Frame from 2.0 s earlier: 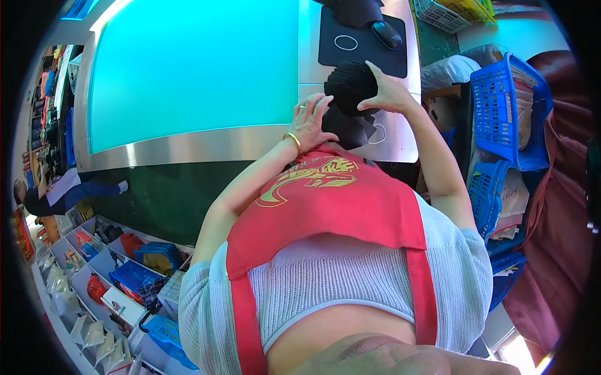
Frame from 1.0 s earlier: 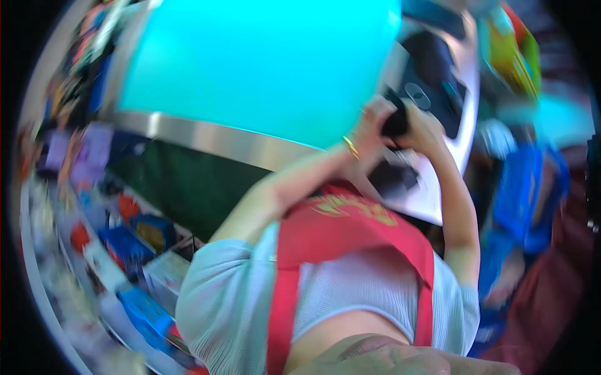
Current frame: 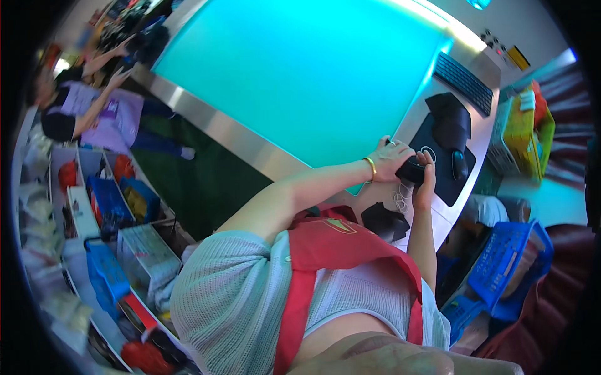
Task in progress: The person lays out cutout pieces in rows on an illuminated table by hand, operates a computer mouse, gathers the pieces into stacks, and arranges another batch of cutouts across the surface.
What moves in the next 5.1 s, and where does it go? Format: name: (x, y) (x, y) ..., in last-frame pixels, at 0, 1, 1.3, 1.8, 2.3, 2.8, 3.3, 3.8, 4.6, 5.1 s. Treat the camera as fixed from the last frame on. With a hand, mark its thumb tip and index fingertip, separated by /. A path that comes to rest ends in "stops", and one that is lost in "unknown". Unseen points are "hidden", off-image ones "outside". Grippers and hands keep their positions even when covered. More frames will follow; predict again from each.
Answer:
stack of black cutouts: (411, 170) (298, 50) (208, 24) (210, 29) stops
stack of black cutouts: (450, 120) (450, 120) (450, 120) (450, 120) (450, 120) (451, 125) (452, 122) (356, 94) (286, 86) (291, 87)
left hand: (399, 182)/(412, 152) (291, 63)/(298, 48) (200, 35)/(210, 27) (199, 47)/(206, 28) (288, 47)/(298, 40) (458, 123)/(460, 98) (445, 130)/(450, 110) (354, 88)/(358, 83) (281, 108)/(283, 65) (278, 102)/(288, 70)
right hand: (433, 164)/(426, 152) (309, 41)/(316, 40) (329, 59)/(328, 59) (331, 68)/(333, 64) (481, 150)/(483, 154) (446, 151)/(470, 122) (443, 138)/(471, 117) (362, 87)/(382, 86) (298, 102)/(296, 64) (315, 79)/(319, 78)

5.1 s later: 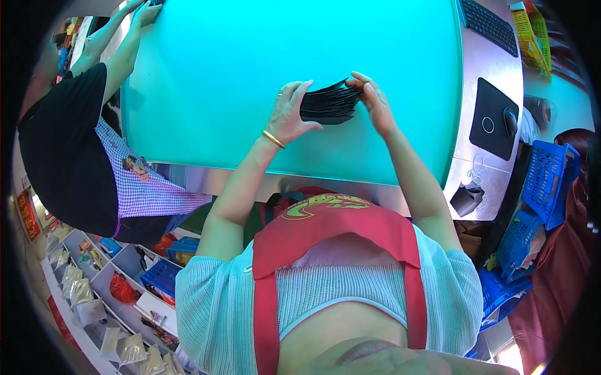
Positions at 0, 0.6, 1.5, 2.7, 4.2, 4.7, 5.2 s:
stack of black cutouts: (329, 104) (328, 114) outside outside outside outside (361, 85)
left hand: (321, 127)/(313, 84) (320, 127)/(318, 100) outside outside (348, 5)/outside outside (357, 93)/(351, 63)
right hand: (361, 86)/(351, 75) (331, 104)/(339, 81) outside outside outside outside (359, 79)/(361, 63)

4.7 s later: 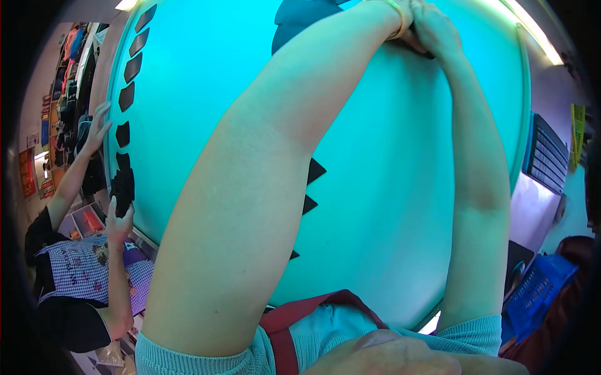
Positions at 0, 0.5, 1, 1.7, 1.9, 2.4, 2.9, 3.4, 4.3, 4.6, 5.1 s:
stack of black cutouts: (413, 39) (359, 238) (336, 273) (479, 67) (474, 67) hidden hidden hidden hidden hidden hidden
black pointed cutout piece: (297, 90) (297, 90) (297, 90) (297, 90) (297, 90) (297, 90) (297, 90) (297, 90) (297, 90) (297, 90) (296, 174)
black pointed cutout piece: (278, 202) (278, 202) (278, 202) (278, 202) (278, 202) (278, 202) (278, 202) (278, 202) (278, 202) (275, 223) (270, 230)
black pointed cutout piece: hidden hidden hidden hidden hidden hidden (430, 229) (421, 241) (409, 294) stops
black pointed cutout piece: hidden hidden hidden hidden hidden hidden (437, 185) (438, 202) (451, 224) stops
left hand: (414, 48)/(406, 2) (353, 236)/(353, 208) (335, 282)/(333, 266) (333, 281)/(342, 262) (332, 283)/(340, 264) (330, 273)/(341, 257) (331, 277)/(341, 261) (331, 270)/(341, 255) (281, 235)/(275, 223) (285, 225)/(286, 218) (296, 171)/(295, 161)
right hand: (413, 10)/(415, 8) (358, 231)/(367, 209) (335, 280)/(343, 266) (482, 73)/(486, 53) (471, 40)/(482, 25) unknown

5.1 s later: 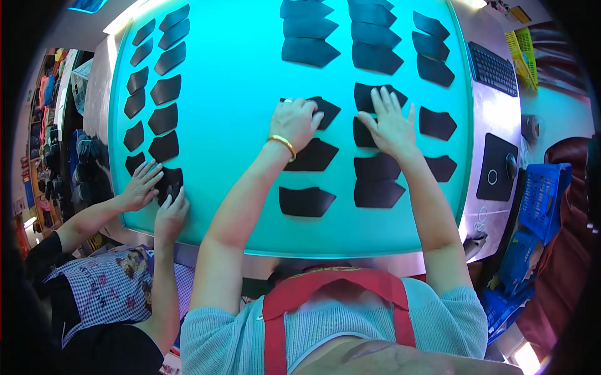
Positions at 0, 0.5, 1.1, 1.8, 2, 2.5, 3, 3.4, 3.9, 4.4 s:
black pointed cutout piece: (317, 112) (309, 68) (302, 70) stops
black pointed cutout piece: (437, 124) (437, 124) (415, 118) (431, 125) stops
left hand: (315, 114)/(313, 107) (314, 77)/(306, 76) (323, 48)/(322, 48) (371, 59)/(369, 51) (367, 56)/(364, 48) (314, 33)/(306, 23) (367, 90)/(367, 80) (358, 80)/(356, 66) (362, 111)/(362, 95) (362, 156)/(364, 139)
right hand: (360, 115)/(377, 90) (328, 51)/(328, 27) (419, 118)/(421, 109) (378, 21)/(378, 6) outside (354, 33)/(357, 18) (373, 67)/(370, 49) (366, 64)/(371, 44) (367, 106)/(374, 80) (371, 153)/(379, 125)

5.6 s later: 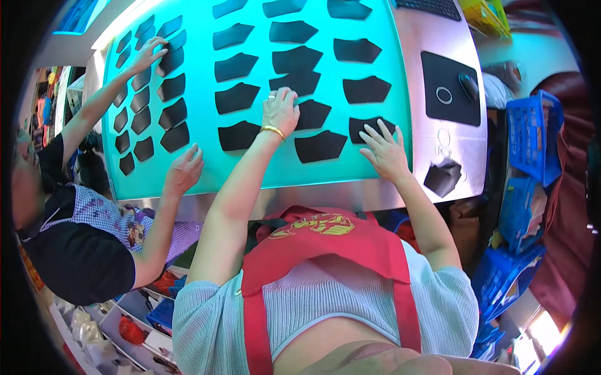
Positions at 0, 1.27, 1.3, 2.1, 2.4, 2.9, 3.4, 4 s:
left hand: (295, 108)/(295, 97) (294, 110)/(296, 102) (299, 110)/(301, 102) (307, 133)/(304, 115) (289, 173)/(283, 156) (293, 182)/(285, 165) (290, 171)/(283, 158) (325, 150)/(323, 138)
right hand: (362, 151)/(364, 133) (345, 35)/(352, 20) (350, 30)/(359, 17) (347, 29)/(351, 10) (338, 16)/(346, 3) outside (384, 89)/(383, 76) (405, 195)/(402, 188)

